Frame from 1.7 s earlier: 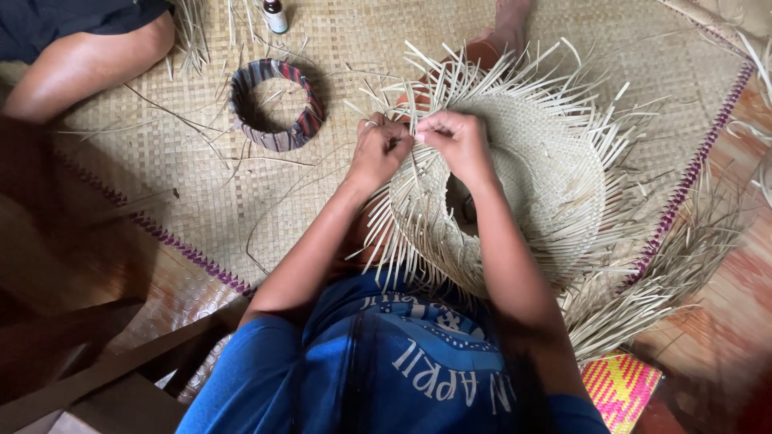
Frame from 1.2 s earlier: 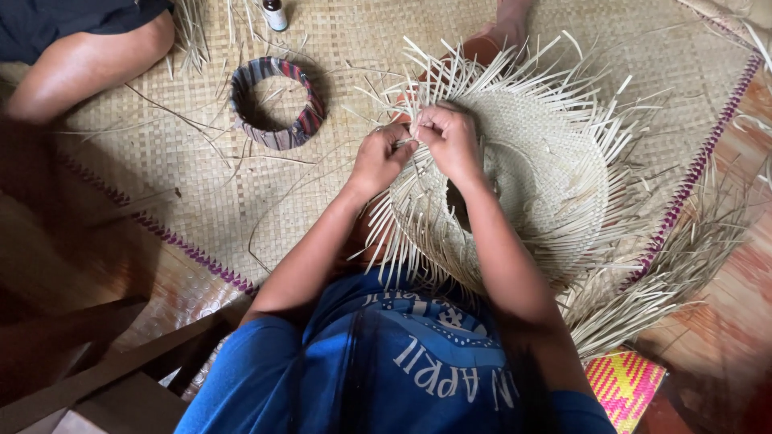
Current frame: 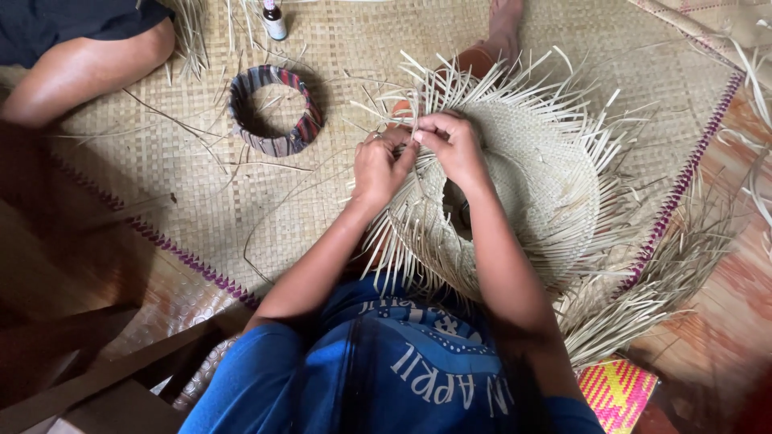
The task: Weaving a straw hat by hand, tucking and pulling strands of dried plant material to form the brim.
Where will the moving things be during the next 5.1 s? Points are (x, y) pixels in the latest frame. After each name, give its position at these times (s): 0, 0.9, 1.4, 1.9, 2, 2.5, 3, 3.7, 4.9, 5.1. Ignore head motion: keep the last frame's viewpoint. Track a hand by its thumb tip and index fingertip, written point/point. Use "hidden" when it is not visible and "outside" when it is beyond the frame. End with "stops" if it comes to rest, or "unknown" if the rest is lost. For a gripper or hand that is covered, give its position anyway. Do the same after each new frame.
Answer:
left hand: (415, 148)/(414, 150) (411, 150)/(409, 158) (416, 154)/(410, 156) (402, 132)/(404, 148) (395, 105)/(406, 136) (401, 144)/(398, 135) (400, 147)/(403, 152) (406, 155)/(403, 153) (405, 149)/(409, 149) (400, 146)/(407, 151)
right hand: (415, 138)/(413, 129) (425, 153)/(418, 157) (420, 143)/(413, 137) (414, 150)/(415, 136) (409, 158)/(409, 135) (420, 142)/(412, 133) (416, 156)/(412, 153) (421, 143)/(423, 141) (412, 144)/(411, 139) (412, 148)/(417, 148)

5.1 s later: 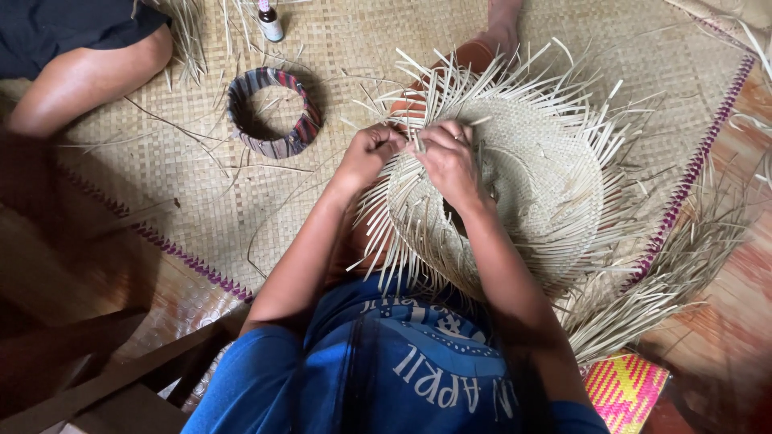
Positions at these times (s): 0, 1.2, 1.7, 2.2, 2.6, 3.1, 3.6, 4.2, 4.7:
partly woven straw hat: (497, 193) (497, 193) (492, 193) (491, 193) (494, 194) (493, 193) (487, 187) (489, 181) (485, 180)
left hand: (399, 145)/(406, 150) (413, 142)/(409, 145) (409, 142)/(406, 149) (412, 145)/(412, 145) (412, 143)/(414, 147) (414, 148)/(411, 147) (413, 135)/(405, 132) (400, 134)/(406, 131) (411, 134)/(401, 118)
right hand: (411, 147)/(415, 147) (419, 137)/(421, 133) (413, 163)/(411, 167) (424, 130)/(422, 121) (423, 133)/(424, 128) (423, 159)/(416, 160) (414, 139)/(415, 136) (384, 152)/(372, 130) (417, 124)/(413, 119)

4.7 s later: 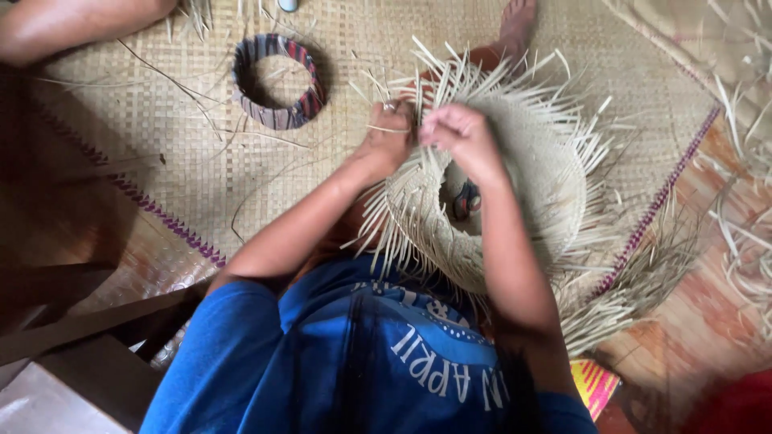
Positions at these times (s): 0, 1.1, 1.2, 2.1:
partly woven straw hat: (487, 187) (497, 191) (498, 193) (502, 195)
left hand: (420, 133)/(412, 116) (422, 149)/(423, 145) (423, 146)/(424, 143) (418, 138)/(418, 145)
right hand: (431, 123)/(428, 118) (433, 145)/(429, 139) (432, 146)/(430, 139) (444, 140)/(433, 123)

